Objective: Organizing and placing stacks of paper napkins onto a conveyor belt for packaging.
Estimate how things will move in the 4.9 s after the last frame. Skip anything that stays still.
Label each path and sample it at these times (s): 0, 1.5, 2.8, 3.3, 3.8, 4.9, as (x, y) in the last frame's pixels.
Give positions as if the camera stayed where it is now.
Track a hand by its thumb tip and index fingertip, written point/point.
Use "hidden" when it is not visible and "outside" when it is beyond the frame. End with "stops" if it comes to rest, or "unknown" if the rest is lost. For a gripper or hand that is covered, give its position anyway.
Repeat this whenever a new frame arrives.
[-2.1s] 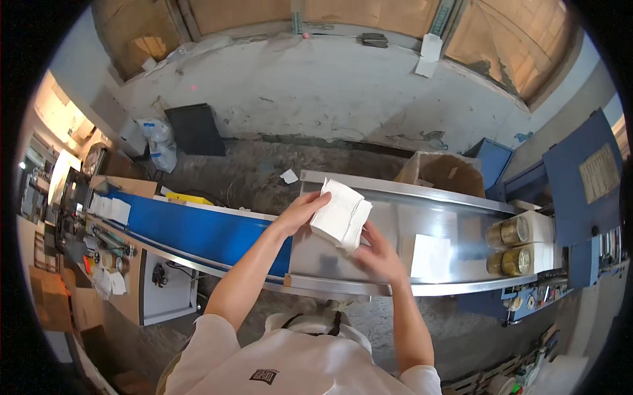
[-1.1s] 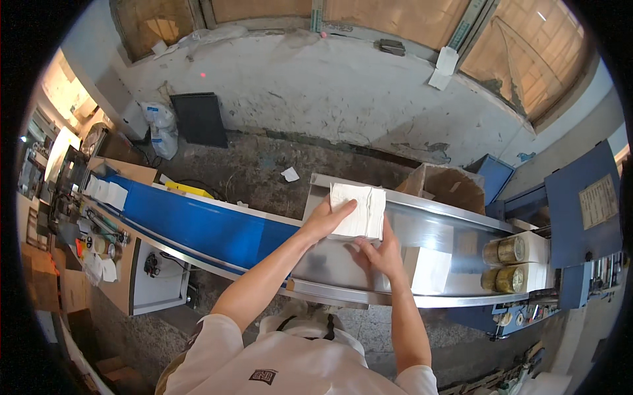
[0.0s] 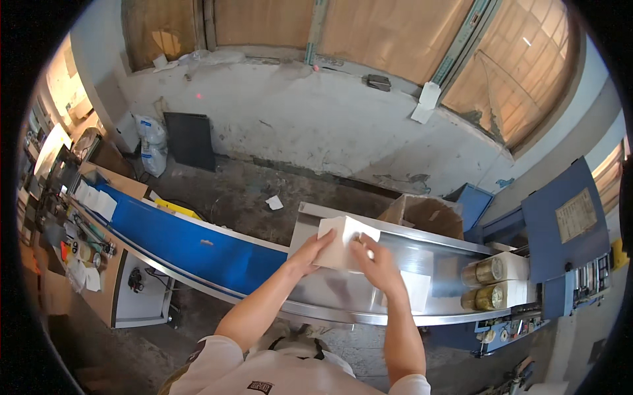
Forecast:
thick white napkin stack with gold logo: (346, 244) (128, 268) (119, 212) stops
left hand: (337, 231)/(347, 234) (120, 281)/(130, 274) (158, 331)/(164, 336) (154, 331)/(160, 336) (151, 332)/(158, 338) (233, 312)/(238, 308)
right hand: (359, 246)/(370, 236) (145, 254)/(151, 242) (128, 207)/(138, 205) (126, 201)/(130, 201) (118, 190)/(123, 190) (421, 303)/(436, 300)

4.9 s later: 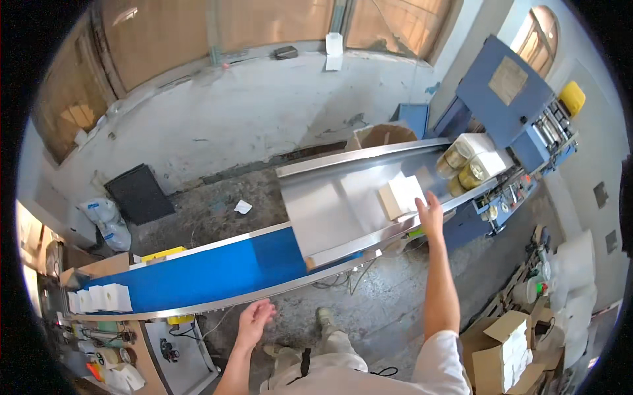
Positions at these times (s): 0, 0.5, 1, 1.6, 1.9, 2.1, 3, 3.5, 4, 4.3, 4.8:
thin white napkin stack with gold logo: (402, 197) (346, 209) (207, 310) (154, 393) (145, 374) (144, 368) (127, 381) outside (136, 386) (145, 389) (137, 381)
left hand: (272, 306)/(274, 301) (274, 260)/(272, 263) (211, 305)/(213, 293) outside/(161, 392) (143, 385)/(143, 389) (139, 378)/(135, 380) (137, 394)/(141, 387) outside/(142, 393) outside/(142, 390) (142, 390)/(143, 385) (145, 394)/outside
right hand: (422, 201)/(431, 193) (361, 209)/(360, 195) (230, 271)/(231, 266) (155, 380)/(147, 371) (149, 364)/(144, 356) (150, 361)/(146, 352) (139, 376)/(128, 373) (138, 388)/(130, 382) (142, 382)/(143, 375) (142, 377)/(142, 369) (152, 365)/(151, 360)

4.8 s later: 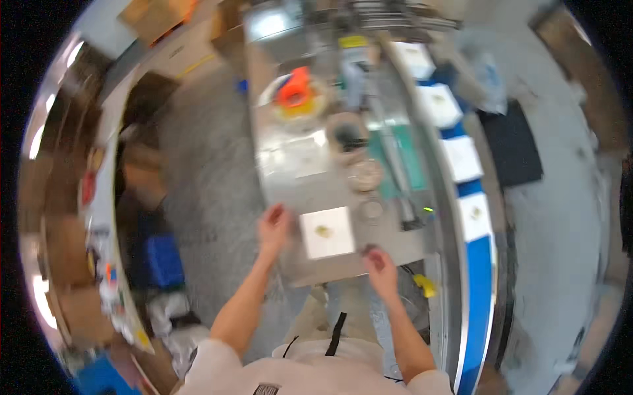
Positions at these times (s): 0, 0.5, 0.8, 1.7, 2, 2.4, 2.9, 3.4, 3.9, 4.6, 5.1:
left hand: (290, 216)/(286, 208) (361, 328)/(360, 326) (374, 375)/(379, 367) outside outside outside outside outside outside outside outside
right hand: (368, 261)/(373, 253) (388, 338)/(395, 332) outside/(385, 390) outside outside outside outside outside outside outside outside

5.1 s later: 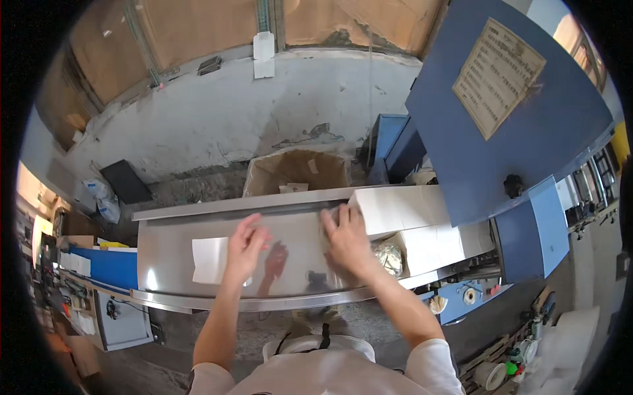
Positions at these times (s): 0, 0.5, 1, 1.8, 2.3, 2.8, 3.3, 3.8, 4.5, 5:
brownish tape-wrapped jar weight: (339, 222) (330, 268) (327, 264) (359, 211) stops
white napkin stack with gold logo: (369, 210) (375, 210) (359, 215) (306, 253) (309, 247) (315, 239) (317, 244) (311, 251) (321, 244) (322, 239)
left hand: (269, 229)/(265, 216) (391, 200)/(367, 182) (356, 197)/(349, 187) (294, 241)/(281, 231) (306, 237)/(301, 229) (300, 239)/(307, 225) (292, 245)/(312, 229) (300, 242)/(307, 239) (295, 231)/(322, 226) (290, 227)/(324, 219)
right hand: (334, 246)/(330, 212) (315, 283)/(316, 257) (317, 284)/(315, 253) (329, 235)/(321, 242) (325, 242)/(322, 242) (359, 228)/(352, 227) (353, 233)/(351, 232) (334, 239)/(331, 242) (344, 240)/(336, 239) (369, 237)/(360, 233)

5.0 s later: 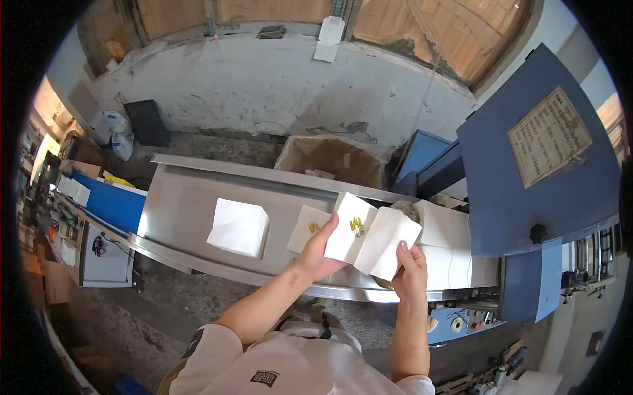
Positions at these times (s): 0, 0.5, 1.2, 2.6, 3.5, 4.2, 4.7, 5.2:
white napkin stack with gold logo: (361, 233) (360, 231) (359, 229) (318, 235) (328, 242) (335, 244) (327, 244) (327, 244)
small bunch of creased white napkins: hidden hidden hidden hidden (331, 229) (386, 158) (378, 179) (378, 179)
left hand: (338, 213)/(369, 215) (334, 210)/(370, 212) (330, 208)/(369, 209) (320, 201)/(312, 191) (331, 234)/(322, 230) (321, 228)/(326, 230) (318, 233)/(318, 229) (235, 226)/(232, 225)
right hand: (405, 244)/(396, 237) (410, 242)/(399, 235) (411, 239)/(398, 232) (385, 251)/(380, 240) (339, 246)/(343, 238) (390, 161)/(393, 159) (333, 253)/(340, 239) (282, 243)/(291, 225)

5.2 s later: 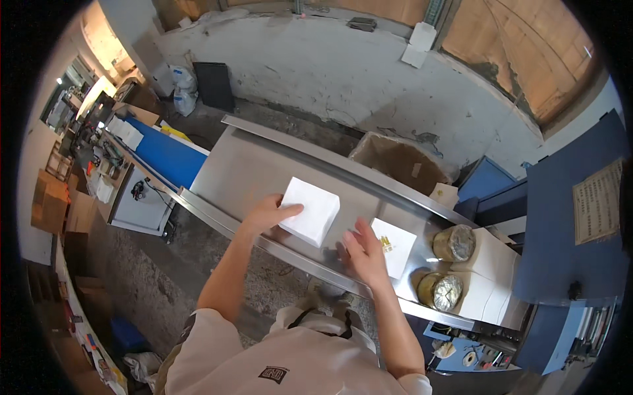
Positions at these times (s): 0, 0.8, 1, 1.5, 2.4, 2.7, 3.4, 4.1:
thick white napkin stack: (310, 210) (323, 213) (323, 213) (329, 215) (321, 202) (306, 198) (310, 198) (300, 201)
left hand: (302, 207)/(297, 205) (317, 209)/(296, 195) (309, 200)/(305, 199) (326, 210)/(322, 205) (312, 204)/(320, 192) (291, 199)/(308, 190) (307, 217)/(310, 188) (297, 207)/(300, 186)
right hand: (350, 237)/(361, 220) (339, 226)/(354, 210) (345, 226)/(354, 213) (336, 223)/(344, 221) (367, 221)/(362, 214) (414, 209)/(410, 199) (316, 207)/(316, 212) (368, 197)/(361, 197)

